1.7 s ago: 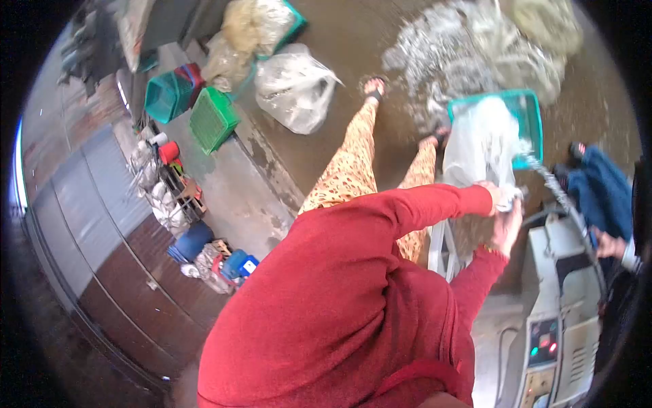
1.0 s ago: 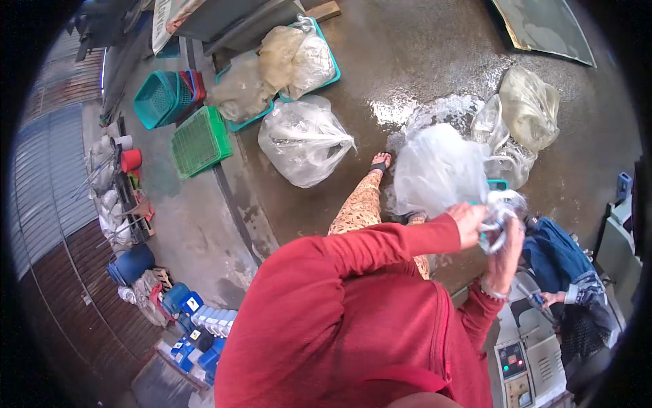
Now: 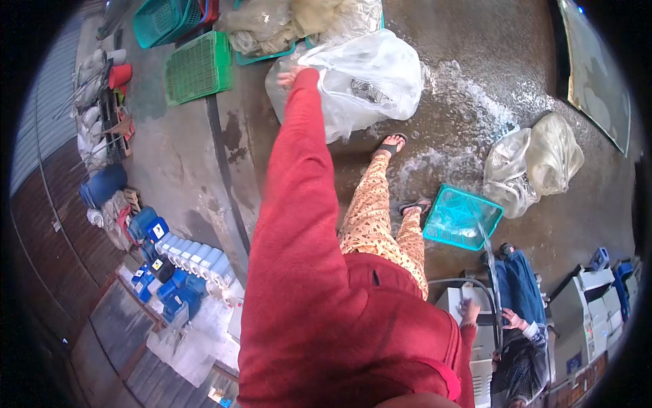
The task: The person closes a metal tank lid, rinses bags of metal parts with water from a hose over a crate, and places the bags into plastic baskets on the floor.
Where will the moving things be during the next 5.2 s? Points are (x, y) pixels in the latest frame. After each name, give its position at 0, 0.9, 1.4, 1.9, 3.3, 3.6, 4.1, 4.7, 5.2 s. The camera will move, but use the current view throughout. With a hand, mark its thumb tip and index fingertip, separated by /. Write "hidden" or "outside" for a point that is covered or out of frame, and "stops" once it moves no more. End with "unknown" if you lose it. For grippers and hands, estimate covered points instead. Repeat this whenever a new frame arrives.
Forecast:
large white bag of metal parts: (369, 82) (483, 274) stops
translucent grey bag of metal parts: (509, 175) (509, 175) (509, 175) (507, 187) (560, 282) (551, 313) (502, 322) (481, 286) (494, 278)
teal plastic basket: (463, 218) (459, 225) (473, 230) stops
left hand: (309, 66)/(299, 66) (450, 249)/(453, 235) (509, 203)/(507, 191) (504, 186)/(504, 173) (586, 266)/(587, 261) (571, 302)/(574, 300) (530, 310)/(529, 309) (497, 270)/(494, 267) (506, 262)/(502, 254)
right hand: (473, 295)/(465, 299) (409, 329)/(408, 327) (492, 262)/(500, 257) (507, 198)/(497, 198) (532, 301)/(530, 304) (513, 334)/(514, 329) (482, 328)/(481, 327) (452, 311)/(450, 303) (465, 300)/(465, 295)

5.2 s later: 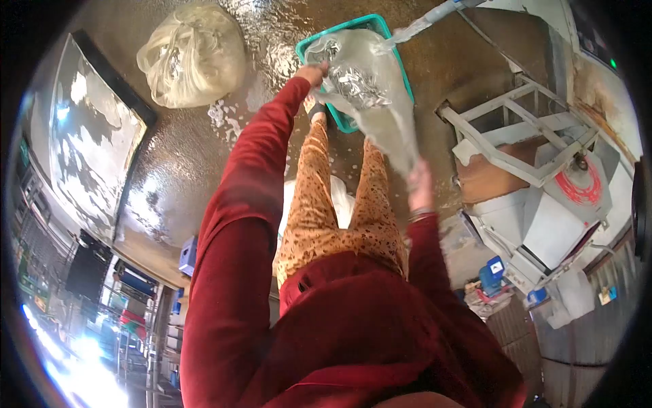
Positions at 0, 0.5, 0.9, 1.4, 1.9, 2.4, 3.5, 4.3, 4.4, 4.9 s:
translucent grey bag of metal parts: (362, 82) (339, 71) (364, 79) (373, 88) (381, 95) (364, 94) (354, 105) (371, 122) (370, 116) (436, 133)
left hand: (323, 60)/(322, 74) (357, 101)/(356, 99) (308, 95)/(311, 96) (306, 112)/(311, 111) (367, 132)/(366, 140) (395, 149)/(391, 147) (384, 158)/(386, 153) (414, 137)/(394, 130) (416, 139)/(395, 129) (376, 132)/(363, 131)
right hand: (419, 156)/(412, 155) (433, 118)/(431, 113) (469, 175)/(467, 157) (461, 174)/(460, 168) (432, 124)/(430, 111) (422, 122)/(419, 111) (430, 144)/(424, 137) (441, 132)/(424, 121) (439, 121)/(417, 112) (472, 233)/(466, 224)

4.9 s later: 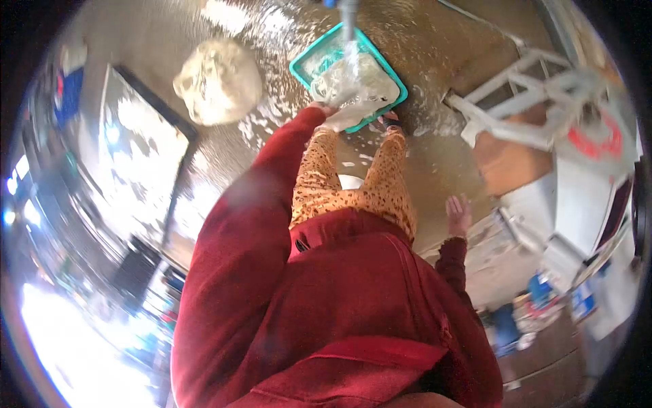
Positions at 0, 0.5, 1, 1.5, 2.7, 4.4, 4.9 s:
large white bag of metal parts: (349, 183) (349, 183) (349, 183) (349, 183) (280, 246) (273, 205) (273, 205)
translucent grey bag of metal parts: (352, 90) (330, 119) (331, 196) (384, 280) (393, 241) stops
yellowish bag of metal parts: (218, 82) (218, 82) (218, 82) (218, 82) (218, 82) (197, 91) (189, 121)
left hand: (336, 111)/(330, 114) (305, 174)/(308, 178) (367, 256)/(363, 252) (381, 319)/(381, 317) (267, 263)/(254, 267) (151, 127)/(155, 121) (123, 164)/(123, 171)
right hand: (465, 204)/(459, 196) (456, 227)/(448, 227) (465, 145)/(464, 145) (460, 188)/(459, 183) (345, 200)/(343, 189) (155, 97)/(154, 106) (118, 146)/(124, 151)

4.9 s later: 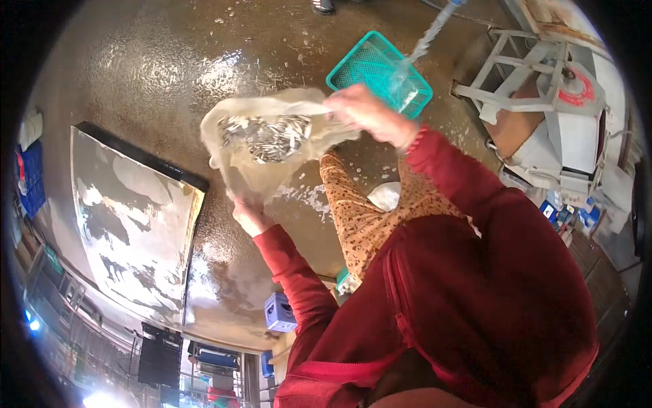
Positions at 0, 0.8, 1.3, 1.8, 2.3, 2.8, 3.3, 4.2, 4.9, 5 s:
yellowish bag of metal parts: (270, 138) (385, 95) (373, 95) (378, 95) (376, 96) (377, 107) (379, 100) (375, 104) (376, 97) (379, 101)
left hand: (238, 191)/(246, 202) (418, 98)/(419, 110) (374, 63)/(369, 63) (382, 80)/(372, 90) (401, 80)/(395, 92) (474, 112)/(464, 118) (472, 118)/(455, 119) (419, 110)/(410, 104) (447, 99)/(436, 94) (399, 105)/(389, 97)
right hand: (330, 102)/(331, 118) (468, 125)/(462, 131) (485, 113)/(484, 114) (521, 102)/(513, 105) (483, 111)/(479, 115) (456, 103)/(452, 111) (464, 109)/(457, 116) (476, 124)/(471, 124) (473, 124)/(468, 121) (501, 138)/(496, 127)

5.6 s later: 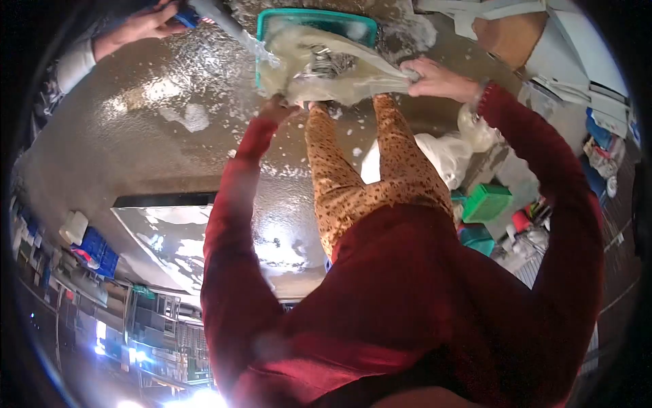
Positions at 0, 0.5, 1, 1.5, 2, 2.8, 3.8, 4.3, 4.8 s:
yellowish bag of metal parts: (321, 66) (298, 70) (250, 106) (273, 119) (275, 122) (289, 78) (329, 175) (342, 156) (328, 207)
teal plastic basket: (315, 51) (315, 51) (315, 51) (315, 51) (315, 51) (290, 45) (273, 177) (337, 243) (305, 214)
left hand: (291, 105)/(284, 96) (287, 137)/(276, 130) (275, 138)/(269, 131) (343, 115)/(324, 109) (282, 183)/(284, 182) (245, 85)/(246, 84) (310, 231)/(309, 235) (352, 271)/(355, 273) (335, 242)/(336, 240)
right hand: (409, 82)/(402, 70) (374, 51)/(374, 53) (287, 92)/(288, 95) (305, 105)/(311, 108) (316, 113)/(322, 114) (348, 111)/(356, 116) (337, 156)/(347, 159) (347, 123)/(357, 122) (346, 197)/(348, 193)

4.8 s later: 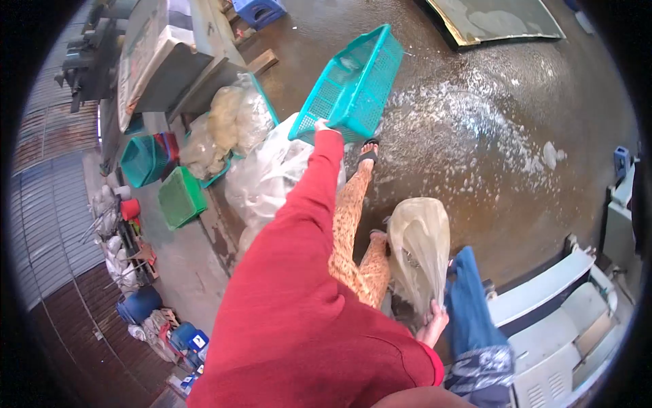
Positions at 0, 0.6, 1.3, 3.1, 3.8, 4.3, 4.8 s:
yellowish bag of metal parts: (419, 247) (392, 136) (323, 65) (343, 73) stops
teal plastic basket: (349, 88) (348, 71) stops
left hand: (325, 127)/(324, 126) (366, 92)/(368, 98) (345, 37)/(338, 36) (326, 92)/(338, 98) (252, 190)/(245, 185) (266, 195)/(270, 189) (291, 221)/(295, 211)
right hand: (434, 309)/(436, 314) (419, 186)/(421, 188) (310, 29)/(321, 27) (342, 68)/(335, 70) (342, 154)/(345, 141) (299, 186)/(293, 197) (278, 184)/(277, 183)

